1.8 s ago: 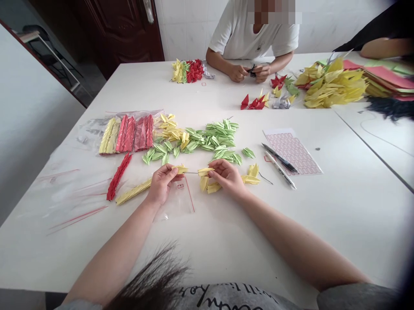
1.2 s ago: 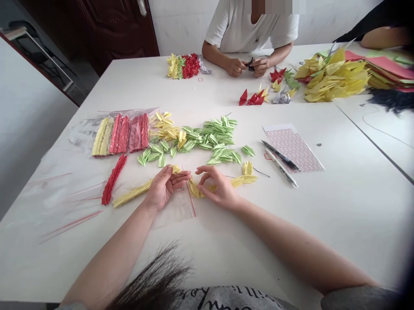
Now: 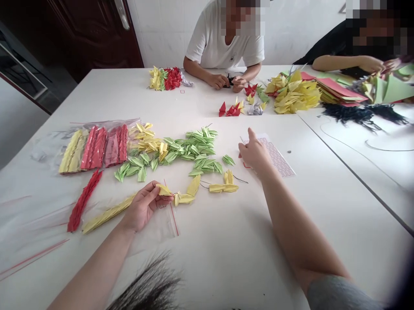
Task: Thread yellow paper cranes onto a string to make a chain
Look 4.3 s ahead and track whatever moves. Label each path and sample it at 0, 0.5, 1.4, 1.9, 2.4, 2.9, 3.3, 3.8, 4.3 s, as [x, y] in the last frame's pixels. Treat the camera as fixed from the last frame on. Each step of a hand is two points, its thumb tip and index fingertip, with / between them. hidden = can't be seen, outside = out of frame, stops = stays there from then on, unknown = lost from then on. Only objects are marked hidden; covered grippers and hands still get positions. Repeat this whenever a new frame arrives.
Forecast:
string of yellow paper cranes: [197, 184] [201, 186] [211, 190] [203, 193] [201, 191] [200, 190] [200, 192] [199, 191] [203, 188]
yellow paper crane: [164, 190] [164, 193] [172, 194] [179, 191] [181, 187] [180, 188] [181, 190] [181, 184] [171, 177]
left hand: [161, 187]/[161, 190] [159, 189]/[160, 191] [172, 193]/[167, 199] [174, 193]/[173, 196] [181, 187]/[180, 187] [180, 188]/[180, 187] [180, 191]/[181, 190] [178, 191]/[180, 176] [178, 184]/[174, 180]
right hand: [237, 145]/[245, 129] [165, 208]/[169, 196] [176, 199]/[177, 189] [184, 190]/[188, 193] [186, 186]/[186, 187] [190, 188]/[186, 188] [184, 191]/[182, 188] [185, 186]/[185, 188] [201, 166]/[197, 164]

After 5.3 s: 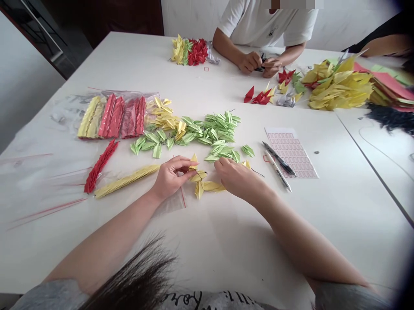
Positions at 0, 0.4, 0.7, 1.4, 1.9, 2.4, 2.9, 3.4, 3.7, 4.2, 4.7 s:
right hand: [229, 173]/[220, 176] [228, 171]/[221, 174] [221, 175]/[214, 179] [219, 166]/[214, 163] [210, 179]/[200, 180] [220, 152]/[218, 152] [212, 161]/[207, 160] [210, 158]/[207, 158] [210, 156]/[208, 157] [210, 165]/[204, 163] [210, 159]/[207, 158]

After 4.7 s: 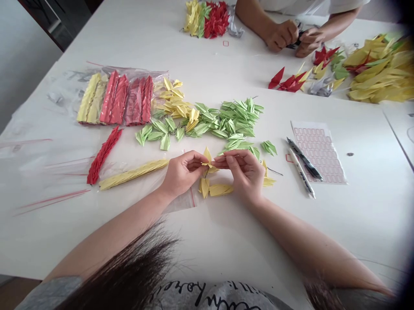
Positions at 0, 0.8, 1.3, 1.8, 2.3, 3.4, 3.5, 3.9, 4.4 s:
right hand: [229, 157]/[225, 156] [226, 169]/[219, 169] [229, 157]/[226, 157] [229, 156]/[227, 157] [228, 155]/[227, 156] [228, 173]/[223, 173] [229, 172]/[222, 171] [230, 168]/[225, 164] [232, 161]/[228, 160]

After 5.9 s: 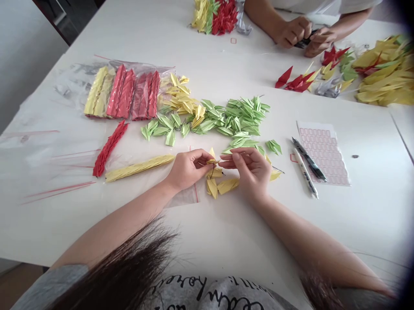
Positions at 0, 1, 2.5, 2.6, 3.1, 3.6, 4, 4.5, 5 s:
string of yellow paper cranes: [227, 186] [227, 187] [241, 178] [240, 179] [237, 178] [234, 176] [236, 171] [235, 172] [234, 178]
yellow paper crane: [212, 158] [211, 160] [213, 156] [213, 154] [213, 155] [217, 160] [214, 164] [219, 171] [219, 160]
left hand: [217, 165]/[214, 163] [217, 164]/[212, 165] [213, 163]/[214, 153] [214, 164]/[215, 151] [215, 163]/[214, 155] [223, 167]/[218, 165] [220, 165]/[216, 167] [223, 173]/[220, 159] [220, 167]/[212, 146]
right hand: [233, 153]/[231, 153] [238, 149]/[236, 151] [221, 161]/[218, 162] [217, 165]/[217, 162] [215, 166]/[214, 165] [231, 162]/[226, 164] [239, 157]/[233, 159] [236, 157]/[232, 160] [227, 163]/[230, 166]

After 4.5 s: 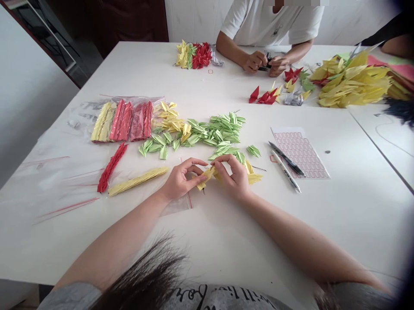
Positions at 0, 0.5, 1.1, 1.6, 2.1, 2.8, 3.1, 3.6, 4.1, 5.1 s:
string of yellow paper cranes: [219, 176] [218, 181] [222, 179] [221, 182] [227, 185] [227, 186] [223, 182] stops
yellow paper crane: [206, 177] [204, 167] [211, 166] [209, 169] [207, 165] [207, 163] [209, 162] [208, 164] [207, 170] [207, 160]
left hand: [208, 178]/[206, 166] [205, 173]/[198, 156] [205, 172]/[204, 169] [206, 171]/[206, 171] [203, 165]/[199, 173] [204, 167]/[201, 168] [205, 168]/[201, 167] [206, 171]/[201, 172] [202, 173]/[196, 182] [203, 165]/[201, 166]
right hand: [217, 163]/[216, 165] [210, 168]/[214, 171] [218, 168]/[217, 165] [216, 170]/[215, 170] [214, 160]/[217, 172] [214, 160]/[215, 167] [218, 160]/[217, 164] [219, 159]/[221, 165] [213, 158]/[219, 171] [217, 157]/[217, 158]

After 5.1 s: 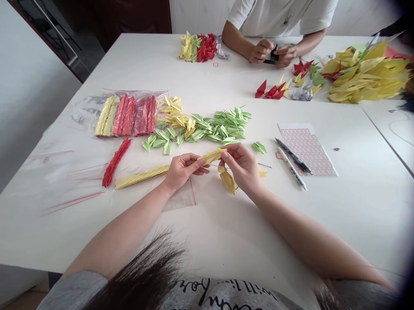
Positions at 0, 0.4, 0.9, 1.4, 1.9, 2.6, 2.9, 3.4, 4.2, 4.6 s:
yellow paper crane: [212, 156] [211, 157] [207, 159] [207, 159] [207, 159] [207, 160] [206, 160] [207, 161] [207, 166] [206, 166]
left hand: [208, 160]/[205, 162] [209, 160]/[205, 161] [209, 160]/[206, 162] [208, 159]/[204, 163] [208, 159]/[203, 164] [207, 160]/[202, 164] [207, 160]/[202, 165] [208, 161]/[204, 165] [209, 164]/[205, 171] [211, 166]/[204, 172]
right hand: [222, 152]/[222, 154] [222, 153]/[223, 158] [218, 155]/[219, 161] [227, 157]/[228, 149] [230, 155]/[235, 148] [231, 157]/[234, 148] [230, 156]/[234, 148] [220, 156]/[221, 161] [208, 169]/[208, 163] [220, 163]/[218, 151]

